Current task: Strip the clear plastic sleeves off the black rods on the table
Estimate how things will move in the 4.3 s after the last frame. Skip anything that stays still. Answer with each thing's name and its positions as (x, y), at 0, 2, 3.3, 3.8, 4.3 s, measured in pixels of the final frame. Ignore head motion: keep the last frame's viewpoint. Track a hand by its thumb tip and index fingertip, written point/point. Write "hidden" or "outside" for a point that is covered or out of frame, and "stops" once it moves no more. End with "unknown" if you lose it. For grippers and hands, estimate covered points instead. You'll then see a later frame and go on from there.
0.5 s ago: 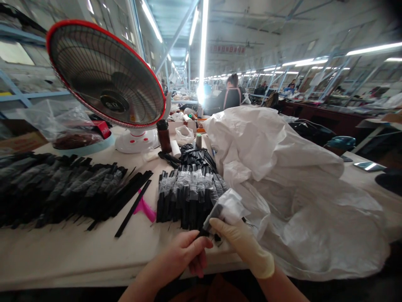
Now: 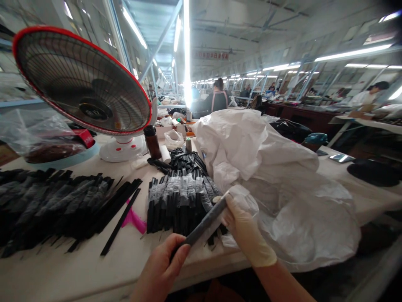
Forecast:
black flat rod: (121, 221) (148, 202) (213, 208) (178, 187) hidden
bunch of black flat rods: (117, 204) (117, 204) (117, 204) (117, 204) (110, 207)
bunch of clear plastic sleeves: hidden (217, 202) (212, 222) (217, 219) (222, 216)
left hand: (189, 240)/(190, 248) (146, 215)/(147, 215) (196, 233)/(195, 241) (179, 197)/(178, 190) (119, 214)/(113, 210)

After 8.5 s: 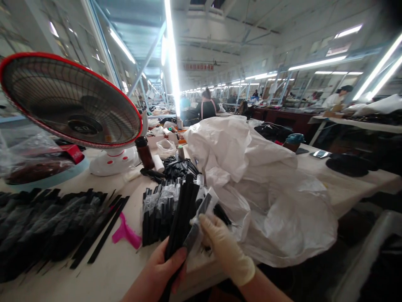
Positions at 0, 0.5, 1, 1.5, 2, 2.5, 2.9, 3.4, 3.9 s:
bunch of black flat rods: (180, 226) (168, 229) (174, 196) (202, 207) (198, 214) (194, 225) (195, 213) (186, 230) (194, 231)
bunch of clear plastic sleeves: (206, 211) (235, 207) (268, 202) (241, 209) (234, 215) (229, 218) (208, 226) (225, 212) (233, 201)
left hand: (185, 249)/(182, 258) (176, 236)/(170, 248) (173, 203)/(174, 203) (213, 220)/(205, 223) (210, 224)/(208, 229) (212, 233)/(205, 228) (201, 229)/(199, 227) (190, 241)/(186, 254) (194, 252)/(190, 260)

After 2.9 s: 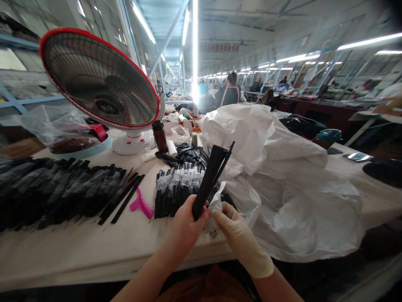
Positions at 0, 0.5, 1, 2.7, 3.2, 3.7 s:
bunch of black flat rods: (203, 195) (193, 208) (201, 210) (202, 203) (185, 210) (176, 174)
bunch of clear plastic sleeves: (215, 208) (234, 198) (244, 189) (222, 210) (236, 201) (243, 199)
left hand: (208, 210)/(206, 207) (196, 218)/(192, 229) (199, 228)/(194, 234) (208, 218)/(201, 225) (189, 227)/(187, 226) (176, 183)/(174, 179)
right hand: (211, 211)/(213, 219) (240, 188)/(237, 198) (243, 181)/(241, 187) (221, 200)/(207, 206) (226, 193)/(214, 193) (241, 187)/(232, 184)

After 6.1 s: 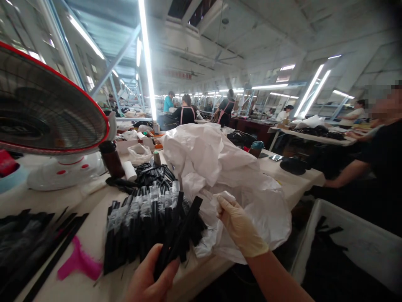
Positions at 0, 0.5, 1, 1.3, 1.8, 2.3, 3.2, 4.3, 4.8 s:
bunch of black flat rods: (173, 239) (180, 235) (173, 236) (165, 236) (172, 245) (167, 248) (162, 248) (144, 222) (165, 230)
bunch of clear plastic sleeves: (223, 201) (218, 204) (211, 217) (213, 210) (213, 216) (200, 223) (174, 256) hidden hidden
left hand: (182, 258)/(174, 266) (186, 245)/(181, 260) (180, 244)/(176, 258) (174, 248)/(169, 263) (179, 255)/(173, 272) (171, 257)/(171, 267) (161, 263)/(163, 268) (155, 210)/(154, 205) unknown
right hand: (219, 197)/(219, 200) (211, 198)/(214, 211) (203, 212)/(205, 220) (210, 205)/(210, 215) (207, 215)/(209, 223) (186, 231)/(189, 242) (180, 234)/(165, 236) (228, 191)/(224, 191) (204, 185)/(208, 186)

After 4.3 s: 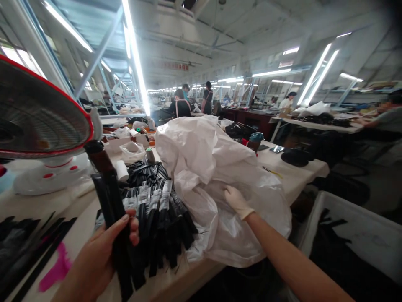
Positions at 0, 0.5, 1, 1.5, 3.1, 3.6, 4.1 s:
bunch of black flat rods: (118, 235) (143, 243) (168, 250) (177, 237) (177, 256) (143, 277) (112, 281)
clear plastic sleeve: hidden hidden (221, 225) (197, 295) (192, 240) (168, 243) (130, 258)
right hand: (222, 190)/(219, 189) (198, 184)/(203, 185) (218, 220)/(214, 217) outside/(180, 291) (175, 255)/(177, 252) (170, 235)/(156, 242) (169, 247)/(158, 243)

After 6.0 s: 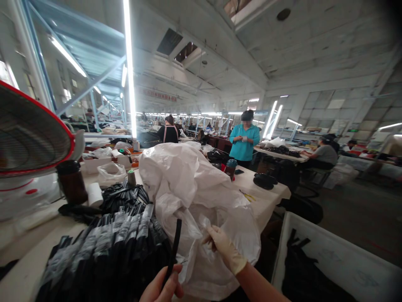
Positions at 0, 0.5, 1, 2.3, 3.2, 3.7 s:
bunch of black flat rods: hidden (187, 238) (205, 232) (204, 233) (149, 285) hidden
large white plastic bag: (198, 211) (198, 211) (198, 211) (198, 211) (192, 206) (197, 210)
right hand: (205, 223)/(206, 233) (198, 240)/(195, 254) (264, 172)/(255, 173) (228, 192)/(223, 198) (220, 225)/(218, 226) (203, 218)/(205, 221)

